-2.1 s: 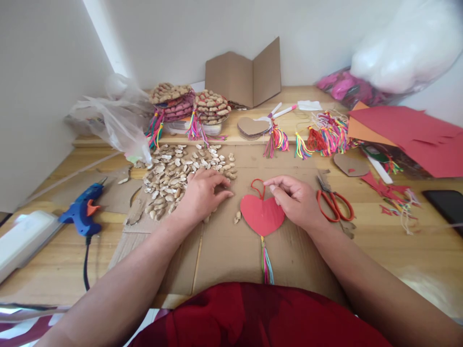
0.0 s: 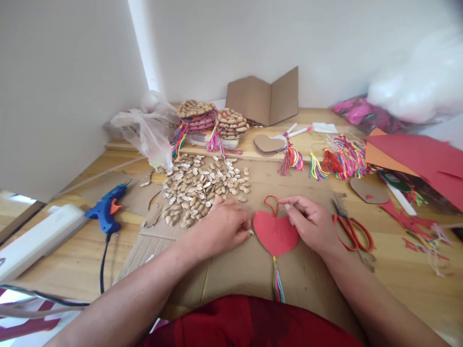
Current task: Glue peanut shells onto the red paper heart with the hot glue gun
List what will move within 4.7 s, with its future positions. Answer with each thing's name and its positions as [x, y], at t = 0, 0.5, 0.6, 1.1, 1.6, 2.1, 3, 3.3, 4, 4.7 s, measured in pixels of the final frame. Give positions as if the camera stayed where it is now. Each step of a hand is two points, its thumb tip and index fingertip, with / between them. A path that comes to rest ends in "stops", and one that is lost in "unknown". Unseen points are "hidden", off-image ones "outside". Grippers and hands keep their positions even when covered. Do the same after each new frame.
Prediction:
left hand: [248, 230]/[247, 232] [187, 178]/[188, 180] [165, 175]/[166, 178] [165, 162]/[173, 155] [174, 163]/[183, 158] [186, 169]/[194, 168] [195, 171]/[199, 168] stops

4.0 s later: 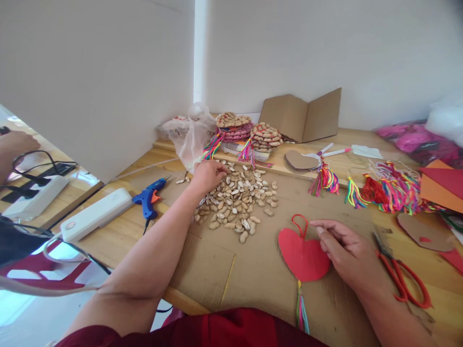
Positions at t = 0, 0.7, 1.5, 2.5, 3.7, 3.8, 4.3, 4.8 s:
left hand: [223, 174]/[228, 172] [223, 175]/[227, 174] [216, 177]/[219, 178] [211, 176]/[213, 175] [216, 178]/[220, 176] [216, 178]/[221, 177] [216, 189]/[219, 184] [216, 188]/[221, 186]

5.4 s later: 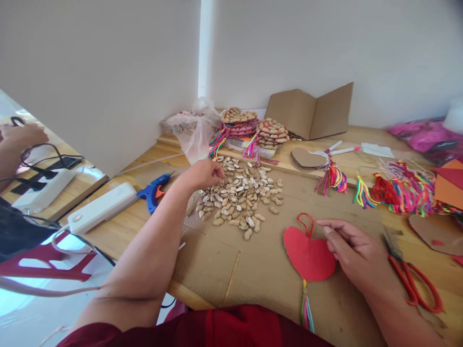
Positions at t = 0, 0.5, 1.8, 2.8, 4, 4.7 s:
left hand: [219, 181]/[222, 179] [218, 179]/[224, 181] [225, 177]/[232, 178] [266, 214]/[270, 216] [245, 188]/[244, 190] [354, 321]/[357, 314]

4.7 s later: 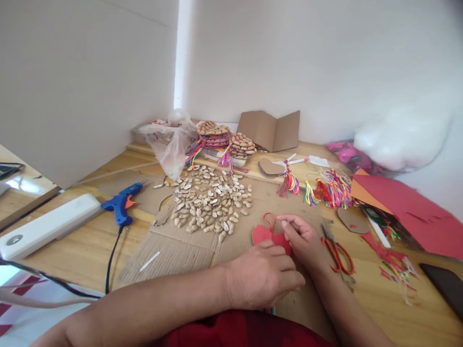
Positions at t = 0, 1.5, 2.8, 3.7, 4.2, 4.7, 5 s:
left hand: [298, 287]/[301, 283] [283, 262]/[281, 263] [282, 259]/[282, 262] stops
right hand: [282, 221]/[277, 221] [247, 181]/[247, 181] [245, 188]/[242, 187] [251, 184]/[245, 186] [252, 183]/[248, 183] [244, 184]/[240, 184] [239, 184]/[239, 185]

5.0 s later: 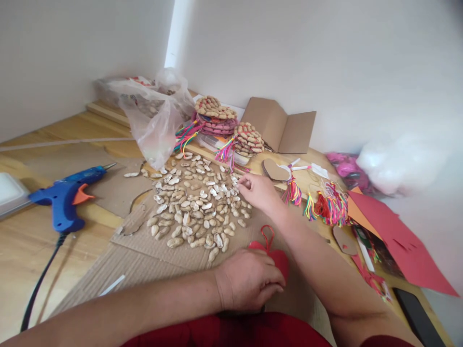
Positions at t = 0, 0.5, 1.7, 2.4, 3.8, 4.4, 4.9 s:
right hand: [239, 187]/[238, 187] [252, 181]/[249, 180] [241, 183]/[242, 183] [243, 180]/[241, 180] [249, 181]/[243, 180] [245, 182]/[244, 184] [246, 178]/[251, 184]

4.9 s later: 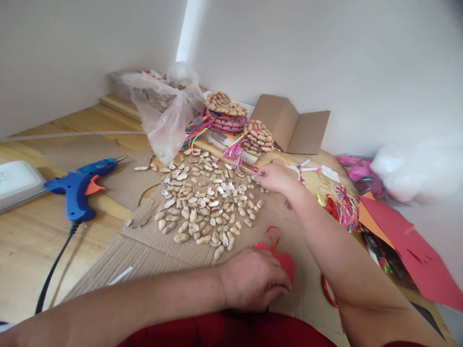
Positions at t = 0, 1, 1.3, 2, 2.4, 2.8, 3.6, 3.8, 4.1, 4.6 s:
right hand: [253, 177]/[258, 183] [245, 175]/[244, 175] [248, 174]/[243, 170] [249, 178]/[244, 176] [249, 177]/[245, 177] [237, 172]/[233, 171] [228, 167]/[231, 172] [229, 168]/[233, 174] [231, 165]/[227, 165] [230, 173]/[230, 176]

